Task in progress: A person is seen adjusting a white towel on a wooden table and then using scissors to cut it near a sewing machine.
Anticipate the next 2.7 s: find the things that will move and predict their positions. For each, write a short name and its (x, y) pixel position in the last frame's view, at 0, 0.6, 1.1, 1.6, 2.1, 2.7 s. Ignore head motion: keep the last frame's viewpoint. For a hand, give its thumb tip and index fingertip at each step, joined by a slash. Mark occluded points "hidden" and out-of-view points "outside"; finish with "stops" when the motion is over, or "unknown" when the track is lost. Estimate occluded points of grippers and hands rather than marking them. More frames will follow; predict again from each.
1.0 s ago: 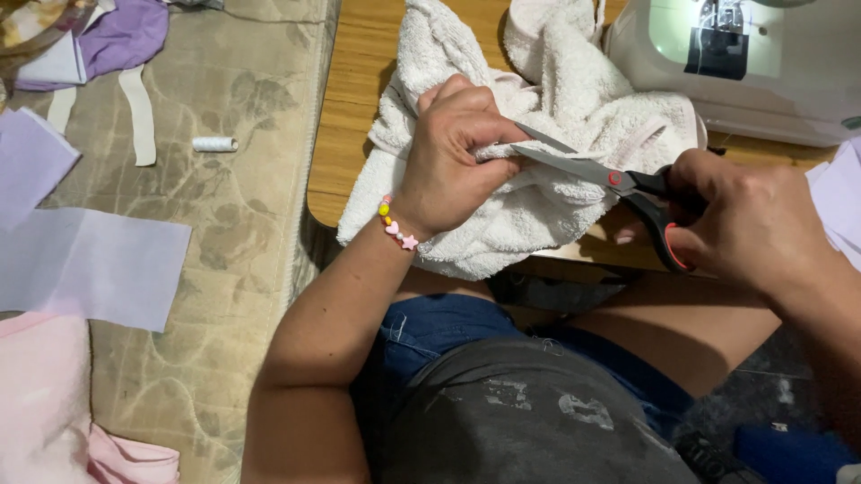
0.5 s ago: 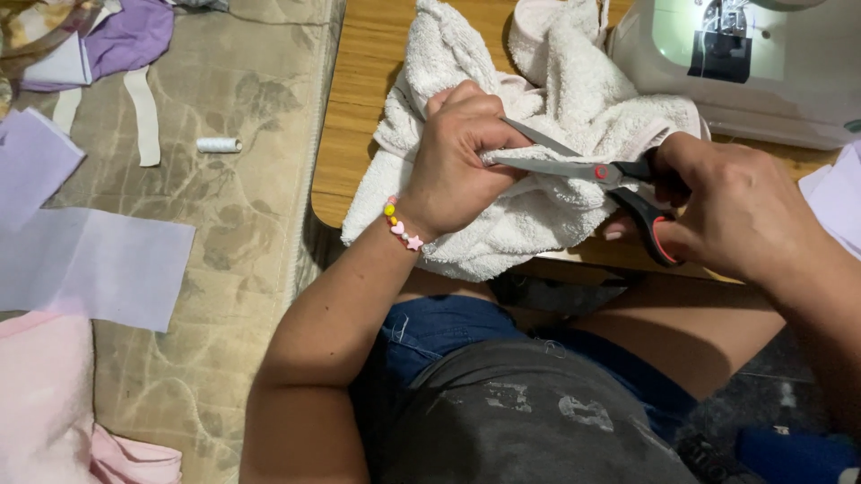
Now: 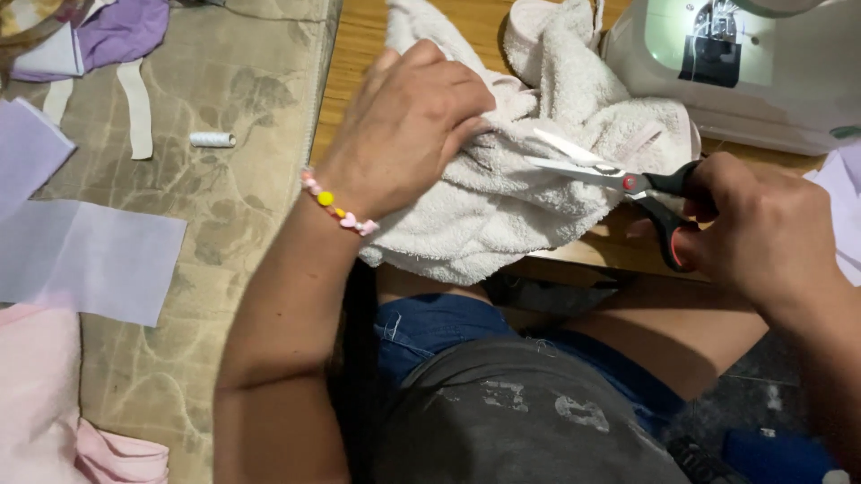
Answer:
white terry towel: (518, 155) (523, 160) (524, 161) (522, 162) (523, 151) (537, 157)
scissors with black and red handles: (630, 183) (644, 193) (639, 200) (639, 202) (656, 178) (669, 175)
left hand: (493, 124)/(488, 120) (493, 146)/(493, 119) (476, 120)/(474, 152) (437, 132)/(451, 128) (426, 81)/(451, 89) (503, 67)/(525, 90)
right hand: (686, 233)/(703, 201) (677, 225)/(729, 205) (697, 241)/(725, 209) (694, 236)/(725, 215) (674, 219)/(735, 196) (687, 217)/(750, 188)

